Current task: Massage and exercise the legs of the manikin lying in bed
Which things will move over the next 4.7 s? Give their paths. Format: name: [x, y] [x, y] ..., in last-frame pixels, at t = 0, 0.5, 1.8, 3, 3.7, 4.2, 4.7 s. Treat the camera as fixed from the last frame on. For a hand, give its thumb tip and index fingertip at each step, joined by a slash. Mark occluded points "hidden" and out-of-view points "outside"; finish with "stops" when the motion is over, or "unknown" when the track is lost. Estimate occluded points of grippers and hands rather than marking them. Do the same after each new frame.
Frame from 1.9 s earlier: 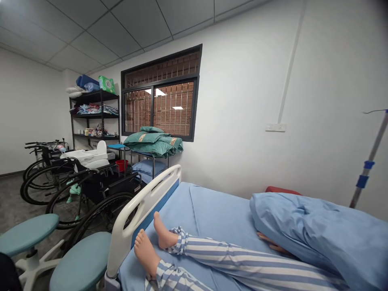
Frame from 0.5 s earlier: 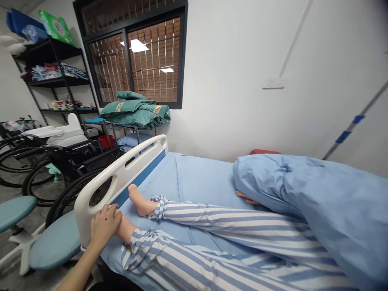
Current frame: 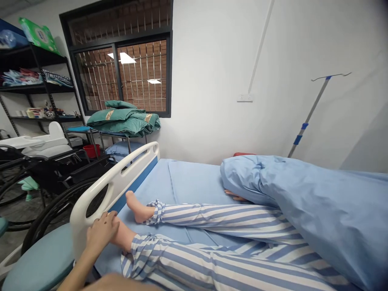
blue and white striped pajama trousers: [227, 220] [227, 220] [212, 216] [211, 217] [215, 221] stops
left hand: [116, 221]/[116, 214] [115, 222]/[116, 214] [137, 249]/[133, 246] [139, 212]/[141, 215] [159, 201]/[157, 203] unknown
right hand: [124, 237]/[120, 231] [120, 246]/[124, 229] [158, 213]/[155, 213] [140, 209]/[138, 211] [164, 198]/[166, 206] [157, 194]/[159, 201] unknown

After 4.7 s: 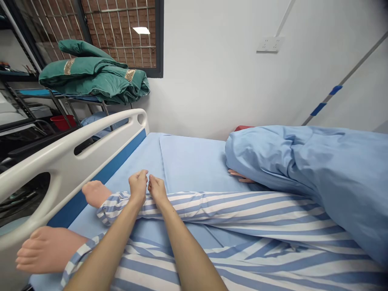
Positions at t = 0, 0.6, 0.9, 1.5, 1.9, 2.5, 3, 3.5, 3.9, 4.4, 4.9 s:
left hand: [146, 173]/[144, 181] [152, 181]/[152, 191] [154, 183]/[152, 193] [163, 179]/[164, 190] [165, 183]/[163, 193] [180, 177]/[180, 186] [181, 181]/[182, 191] [189, 180]/[189, 189] [196, 178]/[198, 187] [201, 180]/[201, 189] [216, 182]/[218, 191]

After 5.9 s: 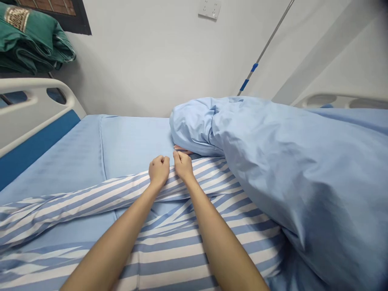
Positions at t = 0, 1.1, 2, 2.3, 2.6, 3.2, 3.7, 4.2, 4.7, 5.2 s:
left hand: [168, 156]/[166, 165] [192, 154]/[194, 162] [60, 182]/[56, 195] [66, 184]/[61, 195] [63, 182]/[67, 190] [58, 175]/[58, 188] [67, 179]/[68, 191] [74, 171]/[74, 183] [79, 175]/[82, 185] [91, 166]/[87, 178]
right hand: [178, 150]/[179, 161] [204, 144]/[199, 152] [198, 150]/[197, 157] [161, 151]/[162, 159] [27, 183]/[43, 195] [64, 175]/[72, 186] [63, 179]/[69, 191] [79, 169]/[85, 180] [74, 172]/[81, 184] [95, 166]/[94, 177]

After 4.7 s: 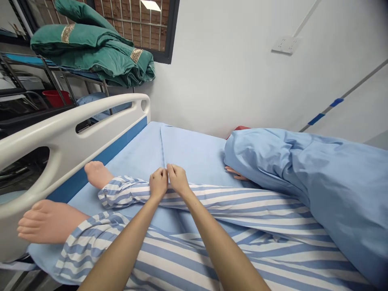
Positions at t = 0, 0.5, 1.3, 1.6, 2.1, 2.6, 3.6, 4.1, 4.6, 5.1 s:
left hand: [165, 170]/[165, 179] [178, 166]/[175, 175] [178, 171]/[177, 180] [191, 167]/[189, 176] [190, 170]/[191, 179] [197, 171]/[195, 179] [207, 174]/[206, 183] [224, 176]/[224, 185] [227, 176]/[226, 185] [241, 177]/[241, 186]
right hand: [168, 167]/[169, 178] [180, 167]/[176, 176] [188, 169]/[188, 181] [195, 167]/[192, 176] [196, 167]/[195, 177] [206, 168]/[205, 180] [225, 173]/[226, 185] [232, 170]/[232, 180] [246, 173]/[244, 185] [257, 173]/[254, 183]

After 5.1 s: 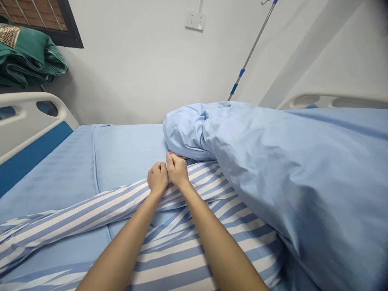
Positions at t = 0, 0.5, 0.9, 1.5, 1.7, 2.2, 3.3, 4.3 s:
left hand: [163, 164]/[166, 172] [174, 163]/[174, 171] [147, 171]/[145, 181] [48, 203]/[43, 217] [46, 204]/[44, 217] [44, 202]/[52, 210] [65, 196]/[62, 209] [89, 183]/[93, 196]
right hand: [169, 156]/[170, 166] [187, 147]/[184, 157] [193, 154]/[190, 163] [186, 156]/[186, 163] [135, 162]/[138, 172] [42, 200]/[48, 214] [79, 186]/[85, 198] [106, 178]/[110, 191]

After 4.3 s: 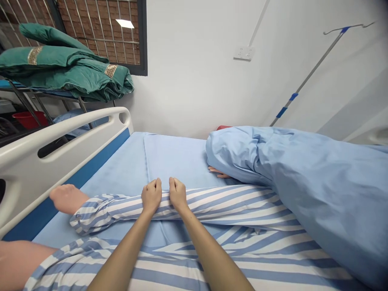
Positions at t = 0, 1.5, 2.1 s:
left hand: [158, 179]/[158, 191] [194, 176]/[195, 187] [214, 169]/[216, 178]
right hand: [171, 179]/[172, 190] [207, 176]/[208, 188] [225, 172]/[224, 182]

